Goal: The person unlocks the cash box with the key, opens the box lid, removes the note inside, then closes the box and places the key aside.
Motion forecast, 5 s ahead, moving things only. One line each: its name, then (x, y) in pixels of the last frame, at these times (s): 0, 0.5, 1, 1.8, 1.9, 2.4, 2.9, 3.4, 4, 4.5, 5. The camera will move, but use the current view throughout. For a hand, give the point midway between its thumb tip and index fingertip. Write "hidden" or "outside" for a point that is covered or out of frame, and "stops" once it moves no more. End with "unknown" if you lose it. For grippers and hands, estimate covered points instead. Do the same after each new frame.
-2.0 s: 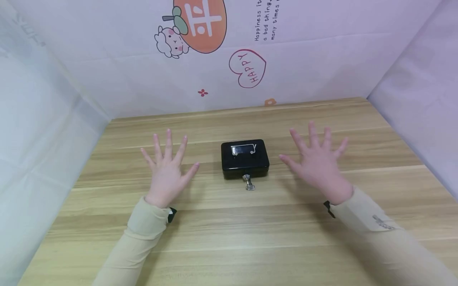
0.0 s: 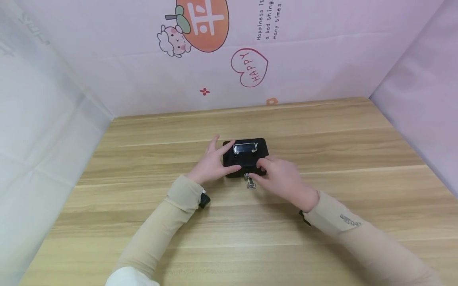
right hand: (259, 175) (255, 186) (254, 187) (253, 187) (253, 187) (253, 186) (252, 186) (251, 185) (258, 186) (271, 172) (270, 158)

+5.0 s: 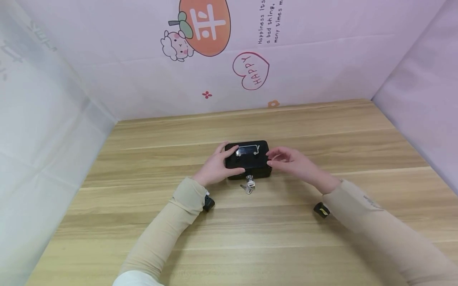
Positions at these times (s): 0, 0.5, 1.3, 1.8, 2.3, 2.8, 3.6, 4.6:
left hand: (246, 157) (246, 157) (244, 161) (243, 161) (242, 160) (242, 156) (239, 153) (231, 135)
right hand: (272, 160) (267, 158) (265, 161) (265, 161) (266, 159) (268, 158) (269, 158) (269, 129)

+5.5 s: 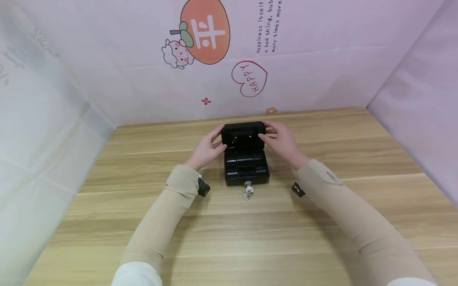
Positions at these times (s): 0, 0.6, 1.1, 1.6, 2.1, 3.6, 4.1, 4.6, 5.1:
black plastic coin tray: (246, 165) (246, 165) (246, 165) (246, 165) (246, 165) (244, 165) (244, 161) (251, 156) (266, 155)
left hand: (230, 135) (229, 135) (229, 139) (230, 153) (232, 162) stops
right hand: (265, 127) (266, 129) (267, 132) (261, 142) (250, 153) (247, 168) (246, 164) (253, 159) (269, 159)

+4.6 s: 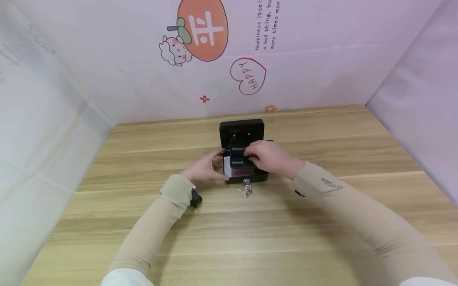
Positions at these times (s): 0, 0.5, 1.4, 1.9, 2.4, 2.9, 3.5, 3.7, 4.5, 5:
black plastic coin tray: (250, 154) (265, 154) (292, 148) stops
right hand: (252, 158) (268, 157) (295, 152) (297, 153) (295, 154) (294, 154) (295, 151) (296, 148) (283, 143) (266, 149)

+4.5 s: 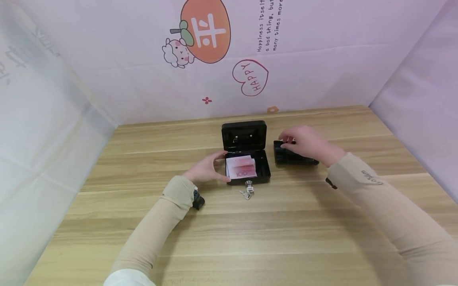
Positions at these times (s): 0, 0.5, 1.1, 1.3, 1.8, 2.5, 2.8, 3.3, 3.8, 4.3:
pink folded banknote: (240, 167) (240, 167) (240, 167) (240, 167) (241, 167) (241, 167) (240, 167) (239, 165) (240, 163) (246, 160)
right hand: (286, 144) (268, 151) (256, 159) (256, 161) (254, 163) (253, 164) (253, 162) (251, 157) (252, 153) (260, 148)

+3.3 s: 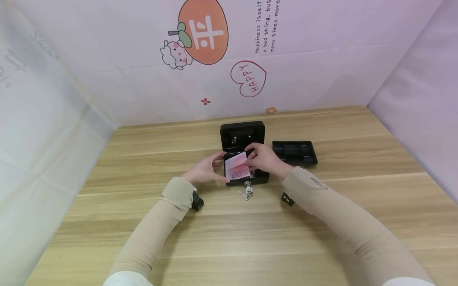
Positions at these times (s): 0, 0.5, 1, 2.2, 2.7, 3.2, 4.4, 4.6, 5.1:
pink folded banknote: (238, 166) (239, 164) (244, 160) (290, 167) (291, 178) (291, 183) (285, 185) stops
right hand: (250, 157) (251, 154) (258, 149) (308, 158) (306, 169) (304, 175) (297, 163) (290, 161) (266, 152)

